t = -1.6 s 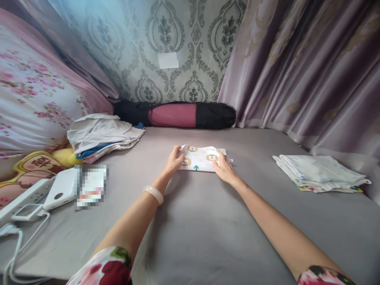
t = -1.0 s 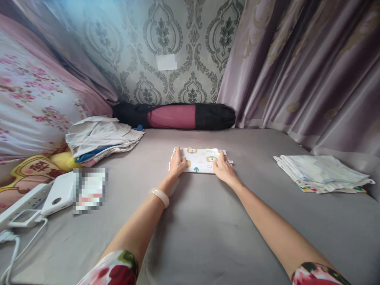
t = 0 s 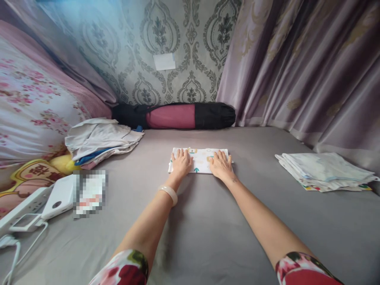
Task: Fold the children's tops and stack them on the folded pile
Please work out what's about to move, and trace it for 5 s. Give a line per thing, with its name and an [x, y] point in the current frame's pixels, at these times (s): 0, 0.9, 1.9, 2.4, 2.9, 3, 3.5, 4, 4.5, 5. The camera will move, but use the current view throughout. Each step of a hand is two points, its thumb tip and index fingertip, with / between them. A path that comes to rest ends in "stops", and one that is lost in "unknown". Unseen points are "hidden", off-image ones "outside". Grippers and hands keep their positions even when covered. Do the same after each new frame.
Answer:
left hand: [192, 158]/[188, 151] [197, 158]/[194, 151] [179, 155]/[176, 150] [198, 157]/[199, 150] [198, 158]/[199, 152] [198, 157]/[198, 151] [198, 157]/[197, 151] [194, 155]/[190, 149] [191, 154]/[188, 149] [190, 154]/[185, 149]
right hand: [211, 158]/[214, 153] [202, 158]/[204, 150] [219, 155]/[228, 152] [201, 157]/[200, 151] [201, 158]/[200, 152] [201, 158]/[201, 151] [203, 157]/[203, 151] [206, 156]/[208, 150] [209, 154]/[214, 149] [212, 154]/[217, 149]

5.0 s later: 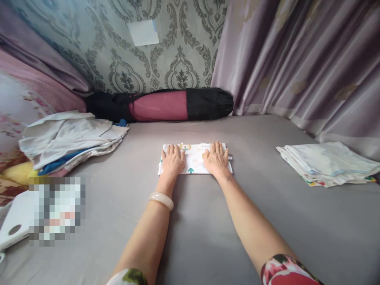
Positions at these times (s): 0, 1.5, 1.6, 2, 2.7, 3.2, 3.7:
left hand: [183, 151]/[177, 145] [185, 153]/[183, 145] [187, 154]/[185, 147] [185, 153]/[184, 148] [161, 166]/[158, 165] [156, 163]/[158, 165] [154, 162]/[157, 164]
right hand: [208, 150]/[213, 143] [205, 152]/[209, 144] [205, 152]/[209, 145] [197, 154]/[200, 145] [181, 154]/[185, 145] [180, 153]/[183, 145] [172, 155]/[178, 145]

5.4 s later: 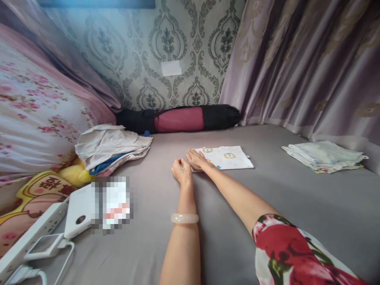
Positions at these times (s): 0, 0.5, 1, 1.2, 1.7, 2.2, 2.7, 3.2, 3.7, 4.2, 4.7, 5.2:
right hand: [188, 155]/[188, 151] [197, 157]/[196, 151] [210, 155]/[207, 149] [211, 157]/[209, 151] [215, 157]/[213, 150] unknown

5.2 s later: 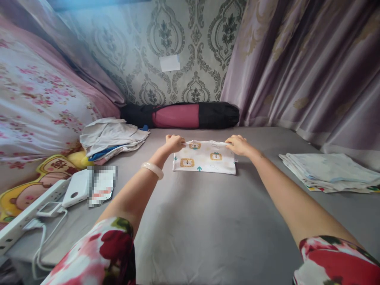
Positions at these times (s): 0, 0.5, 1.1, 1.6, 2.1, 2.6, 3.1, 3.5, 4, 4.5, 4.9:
white child's top with lion print: [205, 156] [205, 143] [205, 164] [204, 169] stops
left hand: [184, 146]/[184, 147] [181, 134]/[182, 133] [177, 166]/[183, 166] [170, 182]/[181, 181] [195, 167]/[199, 165] [201, 167]/[200, 160] [195, 164]/[191, 158] [188, 162]/[182, 157] [181, 164]/[177, 157] [193, 173]/[193, 167] [182, 171]/[182, 167]
right hand: [226, 147]/[225, 146] [232, 138]/[229, 137] [237, 170]/[230, 168] [239, 182]/[229, 181] [208, 167]/[204, 160] [203, 168]/[202, 159] [210, 164]/[210, 157] [219, 163]/[221, 156] [228, 163]/[230, 156] [197, 164]/[199, 156] [196, 165]/[199, 157]

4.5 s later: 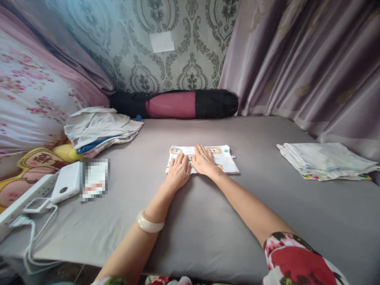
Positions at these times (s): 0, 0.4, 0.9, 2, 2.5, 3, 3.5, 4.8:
left hand: [190, 164]/[190, 158] [178, 162]/[179, 159] [170, 161]/[170, 161] [160, 158]/[164, 156] [159, 157]/[163, 155] [173, 160]/[177, 152] [181, 162]/[184, 156] [190, 168]/[187, 158]
right hand: [194, 155]/[196, 147] [193, 156]/[196, 148] [181, 156]/[185, 148] [173, 156]/[176, 148] [166, 158]/[171, 148] [182, 154]/[183, 146] [186, 155]/[187, 148] [210, 154]/[214, 148]

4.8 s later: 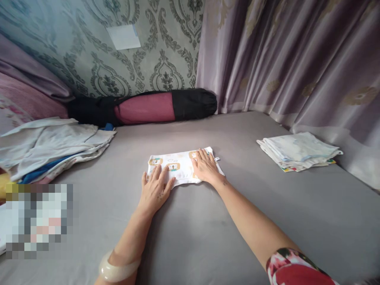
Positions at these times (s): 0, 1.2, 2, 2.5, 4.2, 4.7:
left hand: [172, 179]/[168, 167] [175, 177]/[174, 166] [157, 172]/[160, 163] [154, 171]/[156, 162] [154, 162]/[150, 170] [156, 167]/[151, 170]
right hand: [193, 159]/[197, 152] [189, 161]/[191, 151] [171, 178]/[170, 164] [168, 182]/[165, 168] unknown

